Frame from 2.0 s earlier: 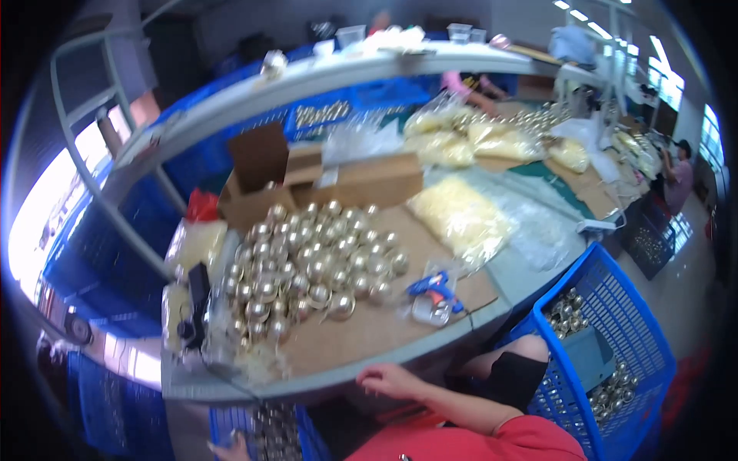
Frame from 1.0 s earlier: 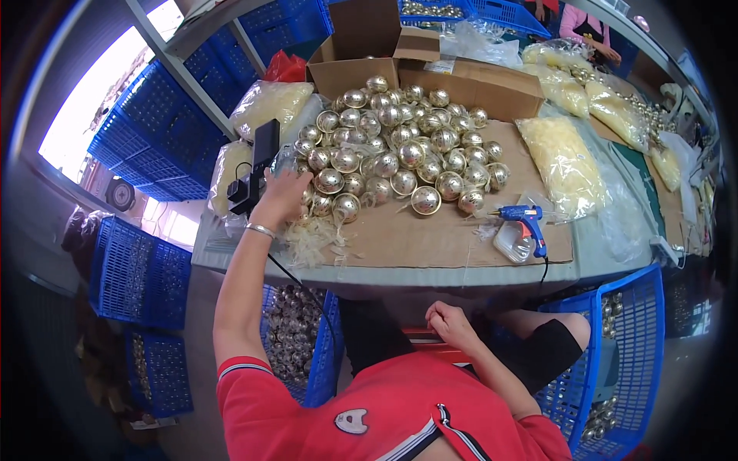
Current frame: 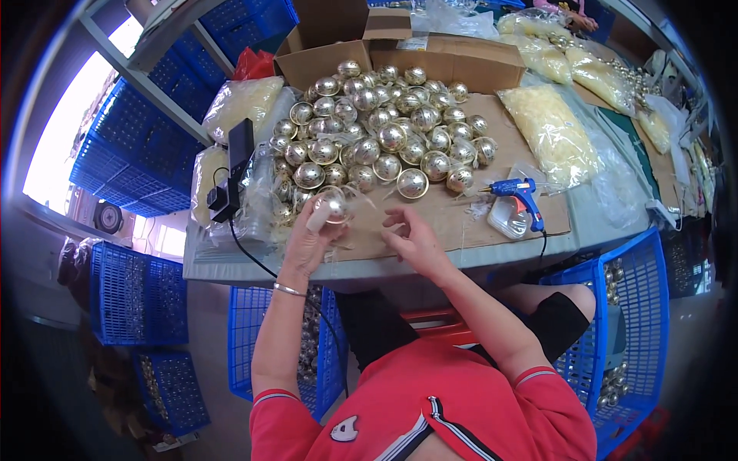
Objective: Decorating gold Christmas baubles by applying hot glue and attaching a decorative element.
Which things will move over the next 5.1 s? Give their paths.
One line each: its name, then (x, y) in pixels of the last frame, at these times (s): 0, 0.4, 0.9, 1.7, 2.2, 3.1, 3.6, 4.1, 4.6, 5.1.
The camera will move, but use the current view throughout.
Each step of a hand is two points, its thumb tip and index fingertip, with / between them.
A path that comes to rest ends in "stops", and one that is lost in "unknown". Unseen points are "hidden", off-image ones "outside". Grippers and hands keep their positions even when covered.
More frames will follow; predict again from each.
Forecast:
gold bauble: (330, 207) (305, 202) (201, 253) (225, 275) (231, 291) (279, 283) (383, 278) (436, 288) (434, 293) (432, 287)
left hand: (325, 207)/(334, 195) (284, 201)/(311, 188) (178, 273)/(196, 238) (204, 290)/(224, 265) (211, 305)/(229, 279) (254, 290)/(274, 264) (364, 269)/(378, 254) (425, 282)/(429, 270) (426, 292)/(428, 272) (429, 287)/(405, 251)
right hand: (385, 235)/(387, 216) (362, 229)/(363, 207) (296, 220)/(285, 204) (296, 199)/(300, 184) (268, 192)/(276, 186) (348, 238)/(336, 226) (419, 250)/(410, 244) (466, 254)/(466, 251) (462, 263)/(463, 249) (449, 287)/(456, 273)

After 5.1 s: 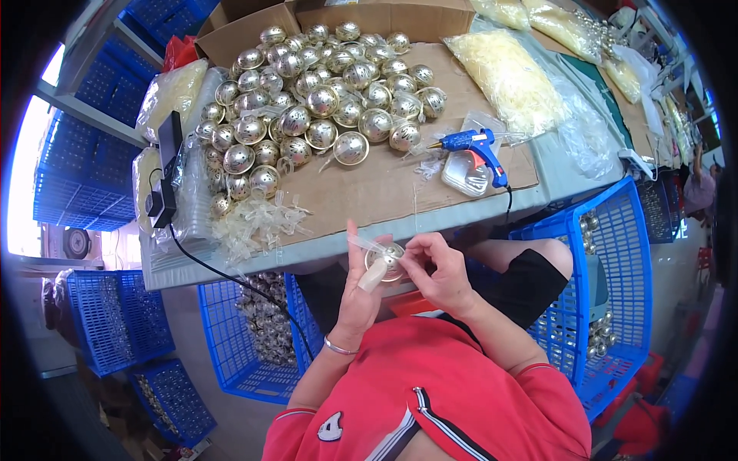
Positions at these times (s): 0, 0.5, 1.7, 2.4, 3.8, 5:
gold bauble: (386, 262) (380, 258) (340, 252) (344, 250) (302, 278) (337, 260)
blue hot glue gun: (473, 143) (473, 143) (406, 251) (411, 245) (471, 145) (471, 145)
sheer cream ribbon bow: hidden hidden hidden hidden (320, 183) (348, 261)
left hand: (383, 262)/(353, 224) (381, 249)/(338, 217) (297, 247)/(298, 214) (296, 246)/(298, 215) (257, 278)/(259, 248) (322, 243)/(298, 217)
right hand: (404, 261)/(410, 245) (427, 235)/(431, 228) (403, 279)/(403, 270) (408, 272)/(402, 255) (332, 183)/(331, 178) (359, 254)/(355, 250)

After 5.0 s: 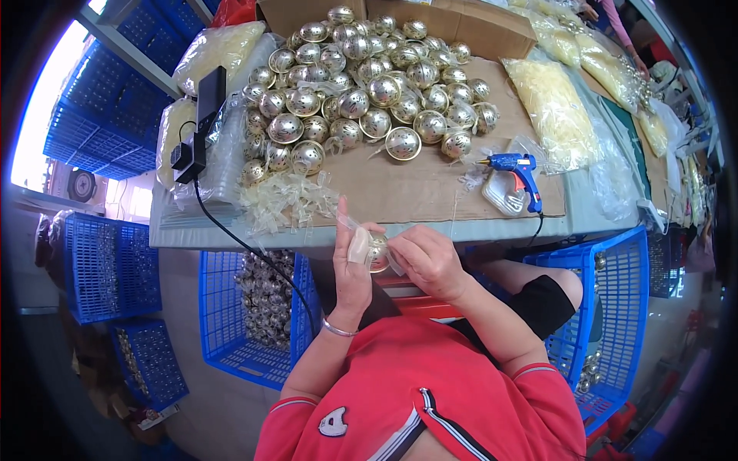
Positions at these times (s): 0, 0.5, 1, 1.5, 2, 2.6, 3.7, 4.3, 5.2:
gold bauble: (372, 251) (344, 274) (210, 322) hidden hidden hidden hidden hidden hidden
gold bauble: (402, 143) (402, 143) (402, 143) (402, 143) (395, 146) (402, 248) (411, 273) (409, 270) (394, 259)
sheer cream ribbon bow: (384, 254) (327, 279) (196, 332) hidden hidden hidden hidden hidden hidden
left hand: (361, 231)/(338, 199) (323, 255)/(319, 220) (185, 316)/(186, 287) (204, 297)/(214, 286) (318, 240)/(333, 229) (387, 229)/(400, 226) (406, 269)/(410, 253) (409, 273)/(412, 253) (404, 252)/(367, 210)
right hand: (396, 249)/(395, 245) (389, 227)/(378, 221) (336, 201)/(324, 192) (354, 175)/(348, 169) (393, 162)/(404, 140) (434, 237)/(432, 230) (442, 246)/(448, 248) (436, 256)/(439, 253) (506, 220)/(515, 210)

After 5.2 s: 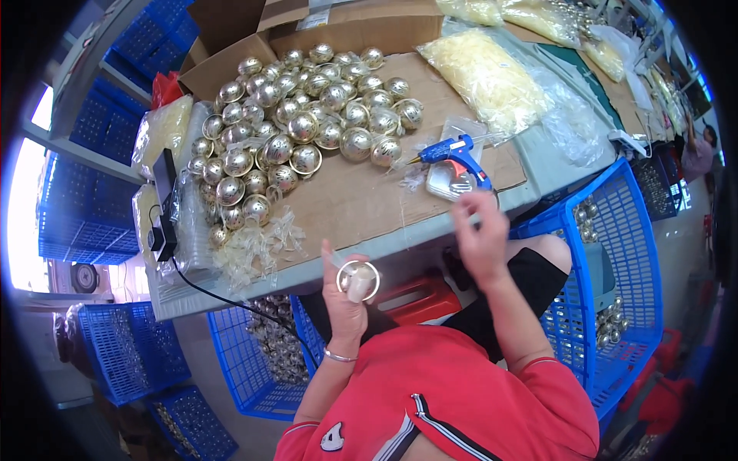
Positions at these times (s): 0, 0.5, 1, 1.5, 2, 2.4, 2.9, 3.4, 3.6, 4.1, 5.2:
gold bauble: (357, 280) (332, 280) (337, 273) (339, 272) (332, 274) (313, 288) (295, 302) (295, 305) (306, 297) (318, 284) (349, 273)
blue hot glue gun: (451, 153) (476, 157) (404, 268) (400, 270) (417, 235) (457, 157) stops
sheer cream ribbon bow: hidden hidden hidden hidden hidden hidden hidden (322, 211) (334, 210) (336, 259) (350, 266)
left hand: (362, 271)/(322, 241) (312, 275)/(295, 246) (298, 271)/(297, 242) (298, 271)/(303, 240) (288, 276)/(291, 245) (267, 293)/(271, 261) (251, 311)/(256, 278) (253, 313)/(256, 281) (264, 302)/(265, 271) (277, 279)/(287, 250) (339, 261)/(318, 234)
right hand: (455, 210)/(461, 198) (484, 187)/(491, 176) (400, 298)/(397, 281) (395, 295)/(399, 285) (418, 269)/(416, 245) (474, 176)/(476, 163) (357, 223)/(357, 218) (335, 209)/(335, 209) (346, 207)/(343, 208) (354, 252)/(349, 241) (364, 265)/(360, 239)

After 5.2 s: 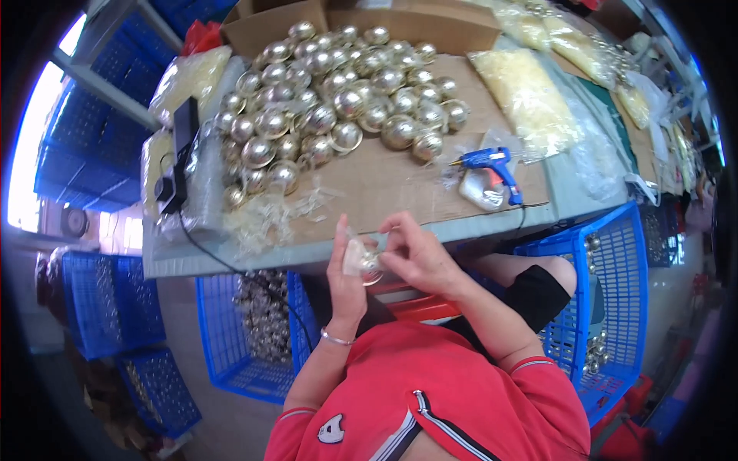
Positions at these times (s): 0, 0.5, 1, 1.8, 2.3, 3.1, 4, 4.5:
gold bauble: (367, 263) (297, 296) hidden hidden hidden hidden hidden hidden
gold bauble: (428, 144) (428, 144) (428, 144) (406, 147) (353, 207) (366, 275) (379, 269) (384, 267)
sheer cream ribbon bow: (369, 256) (294, 289) hidden hidden hidden hidden hidden hidden
left hand: (357, 249)/(337, 219) (276, 281)/(269, 253) (202, 281)/(201, 266) (402, 159)/(422, 152) (370, 216)/(358, 185) (378, 281)/(370, 257) (369, 265)/(352, 233) (386, 260)/(350, 229)
right hand: (385, 257)/(385, 230) (361, 271)/(362, 251) (385, 298)/(385, 294) (393, 309)/(394, 305) (404, 286)/(395, 259) (406, 225)/(406, 227) (395, 267)/(397, 258) (399, 270)/(402, 264)

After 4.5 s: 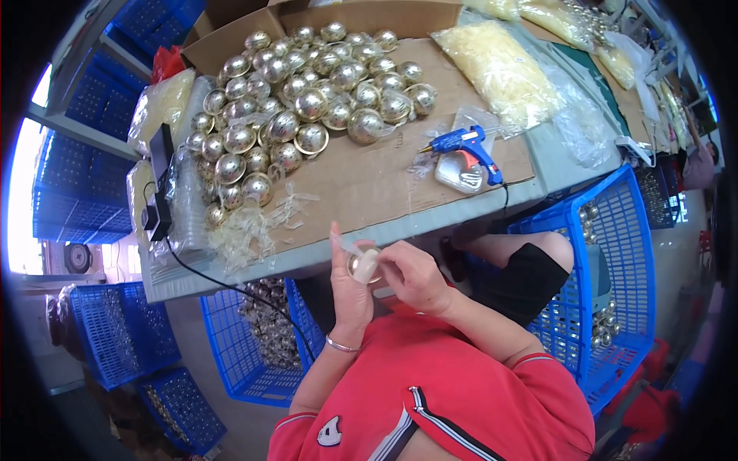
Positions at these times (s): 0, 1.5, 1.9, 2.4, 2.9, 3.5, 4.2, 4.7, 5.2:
gold bauble: (367, 263) (339, 261) (341, 260) (309, 276) (304, 285) (302, 267) (337, 256) (295, 290) hidden
blue hot glue gun: (464, 142) (400, 258) (406, 248) (462, 139) stops
sheer cream ribbon bow: hidden hidden hidden hidden (297, 191) (316, 225) (348, 255) (307, 296) hidden
left hand: (369, 255)/(331, 227) (297, 253)/(303, 220) (293, 254)/(301, 222) (264, 277)/(268, 243) (261, 286)/(266, 253) (258, 272)/(266, 234) (319, 239)/(301, 213) (266, 282)/(253, 258) (198, 335)/(208, 321)
right hand: (382, 265)/(383, 259) (396, 284)/(392, 269) (406, 278)/(404, 260) (477, 160)/(482, 153) (304, 185)/(308, 179) (325, 207)/(328, 207) (348, 239)/(351, 238) (344, 238)/(350, 235) (372, 131)/(366, 116)

